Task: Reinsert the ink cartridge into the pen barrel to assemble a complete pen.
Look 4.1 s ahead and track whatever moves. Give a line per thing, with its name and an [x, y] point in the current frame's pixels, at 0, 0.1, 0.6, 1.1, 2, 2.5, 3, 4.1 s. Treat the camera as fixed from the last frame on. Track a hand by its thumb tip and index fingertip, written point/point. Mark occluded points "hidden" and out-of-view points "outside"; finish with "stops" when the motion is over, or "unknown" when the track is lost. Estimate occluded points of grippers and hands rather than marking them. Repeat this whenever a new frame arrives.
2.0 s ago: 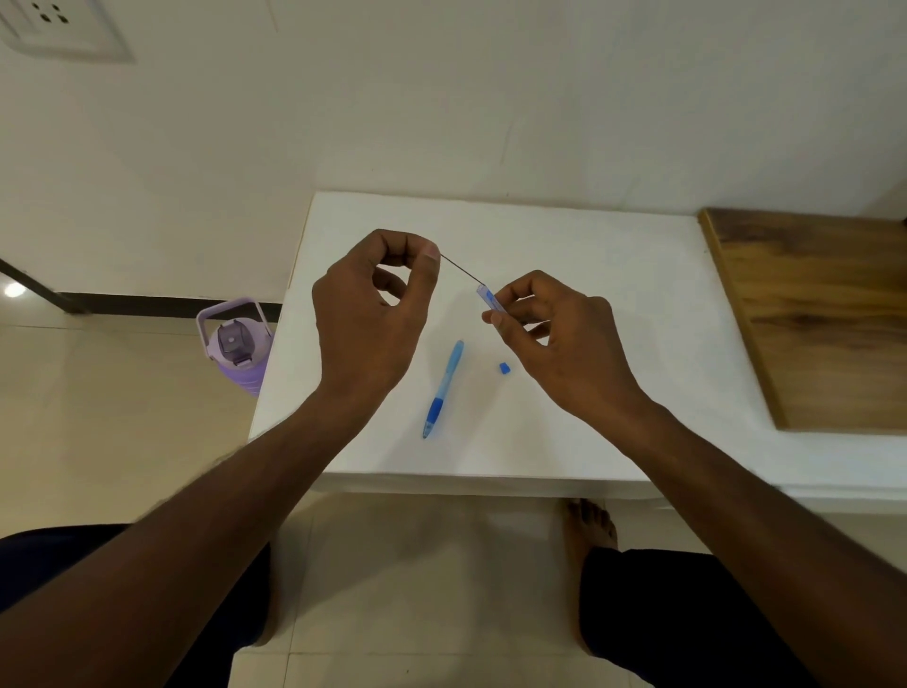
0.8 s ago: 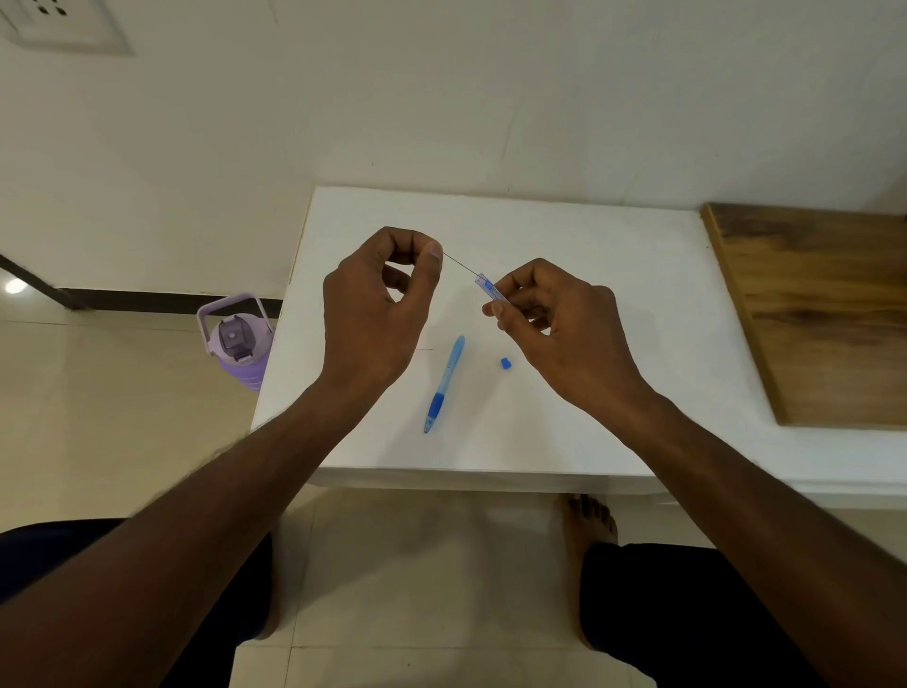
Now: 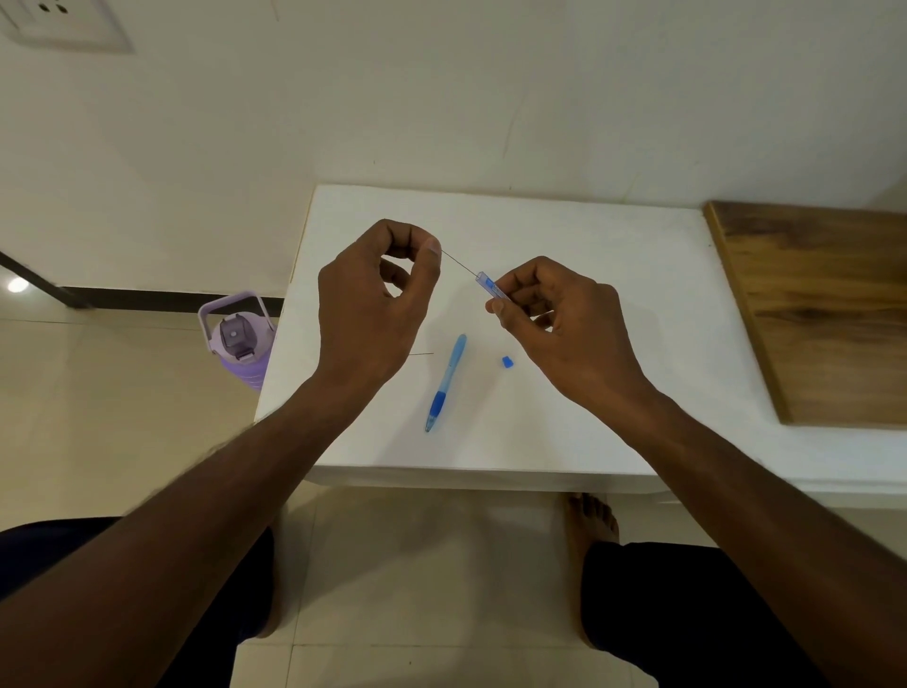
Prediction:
translucent blue lead tube: [500, 295] [497, 298] [481, 293] [460, 314] [472, 315] [474, 333] [529, 349] [515, 368]
small blue tube cap: [507, 362] [507, 362] [507, 362] [505, 363] [494, 287] [491, 316] [530, 322] [512, 340]
thin pencil lead: [418, 355] [418, 355] [418, 355] [418, 355] [418, 355] [418, 355] [418, 355] [368, 383]
left hand: [425, 241]/[425, 247] [443, 251]/[439, 255] [483, 282]/[481, 276] [463, 288]/[462, 283] [486, 306]/[482, 297] [490, 323]/[483, 314] [439, 328]/[422, 331] [360, 336]/[347, 338]
right hand: [498, 296]/[503, 290] [495, 298]/[501, 291] [482, 297]/[494, 291] [499, 359]/[503, 356] [512, 280]/[503, 291] [502, 305]/[497, 312] [538, 314]/[532, 317] [379, 423]/[394, 376]

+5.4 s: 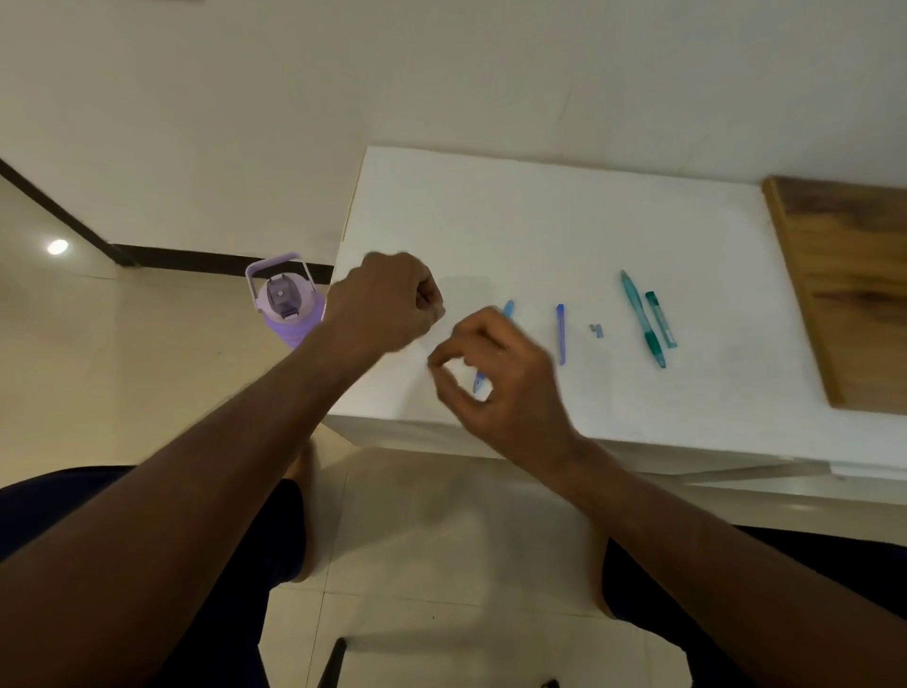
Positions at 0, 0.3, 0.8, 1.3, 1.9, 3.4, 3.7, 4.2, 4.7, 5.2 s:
blue mechanical pencil: [495, 345] [496, 341] [523, 276] stops
tiny pencil eraser plug: [592, 328] [592, 328] [592, 328] [592, 328] [592, 328] [563, 248] [552, 251] stops
left hand: [437, 305]/[431, 304] [527, 327]/[482, 324] [530, 286]/[523, 265] [528, 276]/[543, 244] [529, 275]/[539, 243] [528, 270]/[532, 256] [531, 271]/[537, 259] [526, 273]/[533, 259] [525, 274]/[533, 258] [531, 278]/[539, 262]
right hand: [444, 359]/[445, 358] [579, 284]/[578, 285] [606, 243]/[596, 247] [603, 219]/[595, 229] [588, 222]/[586, 231] [571, 246]/[577, 241] [564, 248]/[558, 239] [566, 245]/[556, 245] [564, 245]/[553, 248] [572, 249]/[561, 246]

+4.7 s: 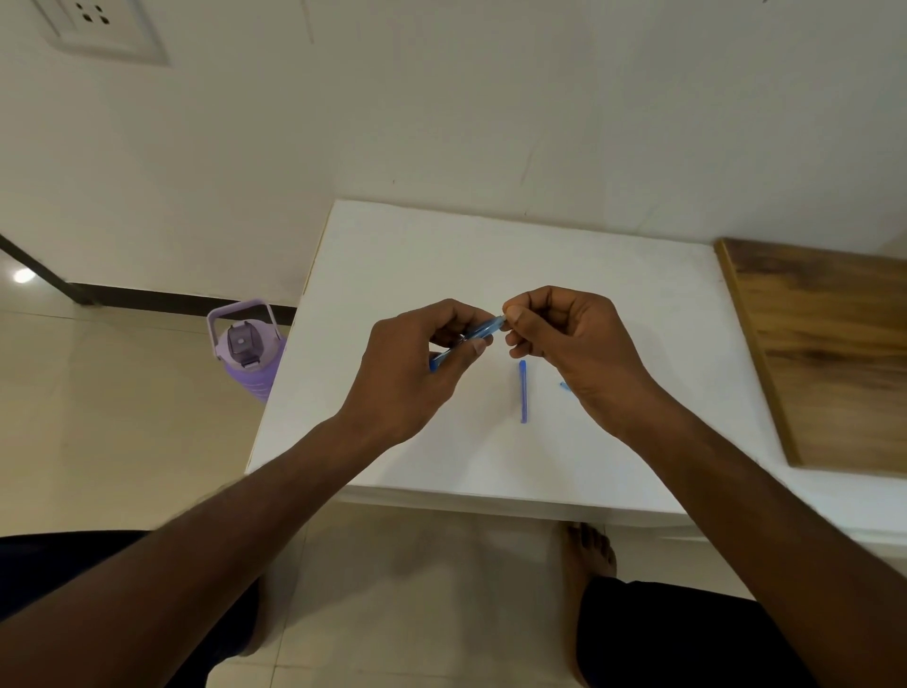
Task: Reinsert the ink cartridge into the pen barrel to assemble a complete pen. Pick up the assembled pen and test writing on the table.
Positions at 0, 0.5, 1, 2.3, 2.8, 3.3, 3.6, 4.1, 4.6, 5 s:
blue mechanical pencil: [463, 342] [468, 345] [466, 338] [473, 353] [488, 367] [484, 364] [486, 371] [498, 362] [567, 281] [565, 278]
translucent blue lead tube: [523, 393] [523, 393] [523, 393] [523, 393] [523, 393] [526, 392] [562, 370] [631, 368] hidden hidden
small blue tube cap: [522, 365] [522, 365] [522, 365] hidden hidden hidden [545, 340] [619, 342] hidden hidden
translucent pencil end cap: [564, 386] [564, 386] hidden [499, 333] [503, 304] [484, 304] [488, 309] [501, 299] [622, 229] [624, 229]
left hand: [478, 339]/[486, 324] [483, 344]/[492, 328] [474, 337]/[480, 322] [482, 355]/[485, 341] [499, 343]/[483, 344] [496, 356]/[478, 353] [496, 363]/[480, 361] [503, 358]/[492, 355] [496, 345]/[498, 346] [474, 419]/[450, 336]
right hand: [516, 312]/[507, 313] [521, 318]/[512, 314] [563, 383]/[561, 382] [505, 326]/[501, 319] [496, 313]/[491, 314] [517, 348]/[545, 354] [550, 363]/[562, 370] [615, 329]/[632, 338] [584, 237]/[554, 248] [636, 201]/[592, 288]

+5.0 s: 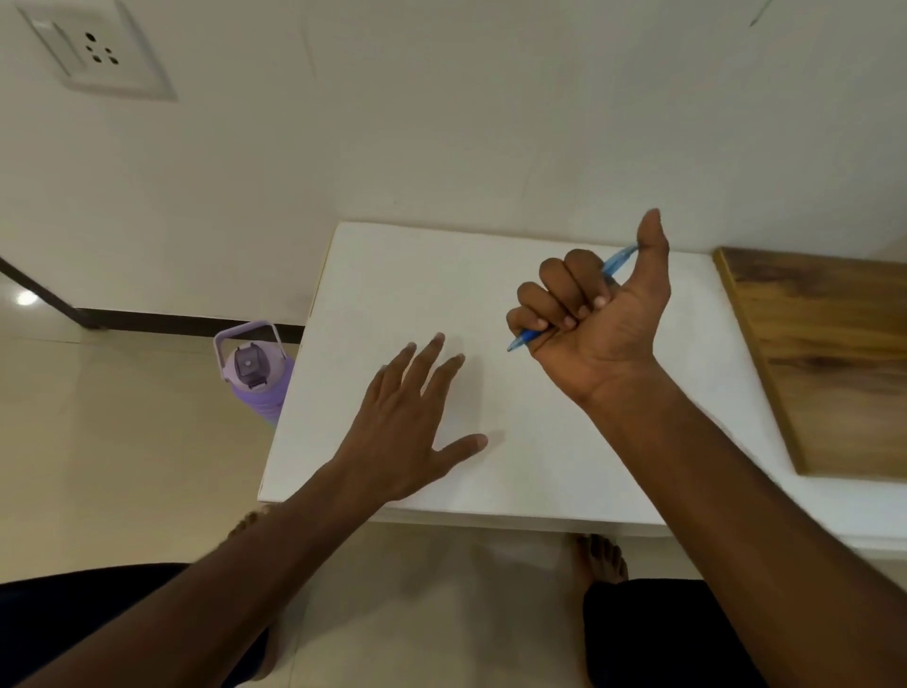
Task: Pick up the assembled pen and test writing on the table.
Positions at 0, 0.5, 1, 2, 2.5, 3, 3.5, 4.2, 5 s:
blue mechanical pencil: [574, 298] [579, 316] [579, 314] [553, 324] [549, 330] [564, 318] stops
translucent pencil end cap: [630, 250] [633, 250] [636, 250] hidden hidden [609, 251] hidden hidden hidden
right hand: [640, 223]/[600, 308] [618, 240]/[612, 310] [639, 222]/[607, 312] [585, 230]/[568, 318] [570, 251]/[569, 324] [607, 234]/[590, 314] [593, 240]/[586, 309] [590, 245]/[580, 316] [594, 245]/[587, 314]

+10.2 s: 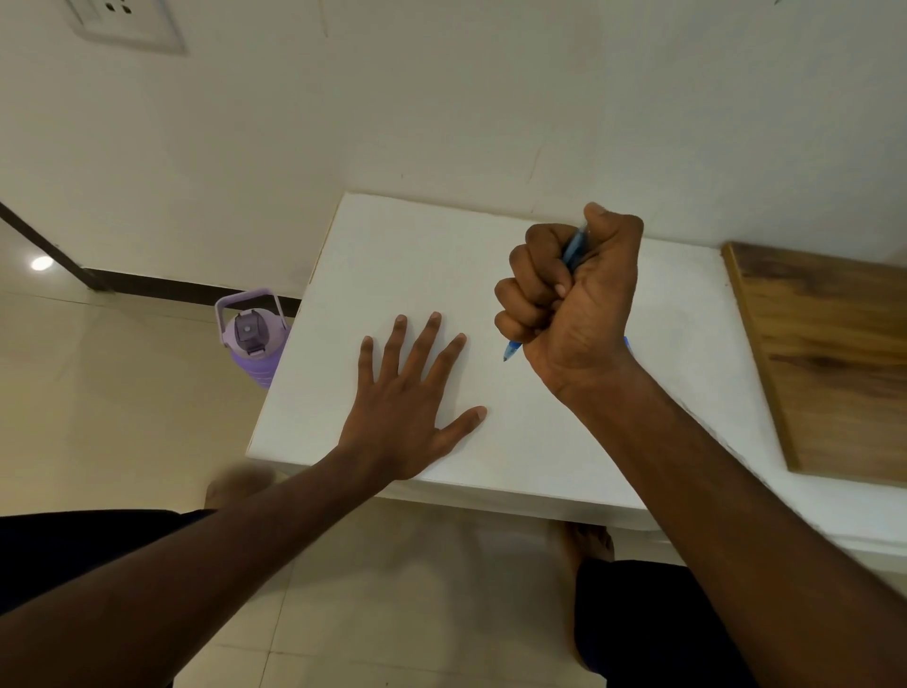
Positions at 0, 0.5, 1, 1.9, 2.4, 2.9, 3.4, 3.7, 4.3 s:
right hand: [580, 213]/[566, 285] [579, 210]/[565, 284] [577, 209]/[564, 287] [578, 205]/[565, 286] [578, 208]/[563, 285] [596, 200]/[573, 290] [580, 204]/[573, 287] [565, 213]/[571, 285] [564, 209]/[566, 287]

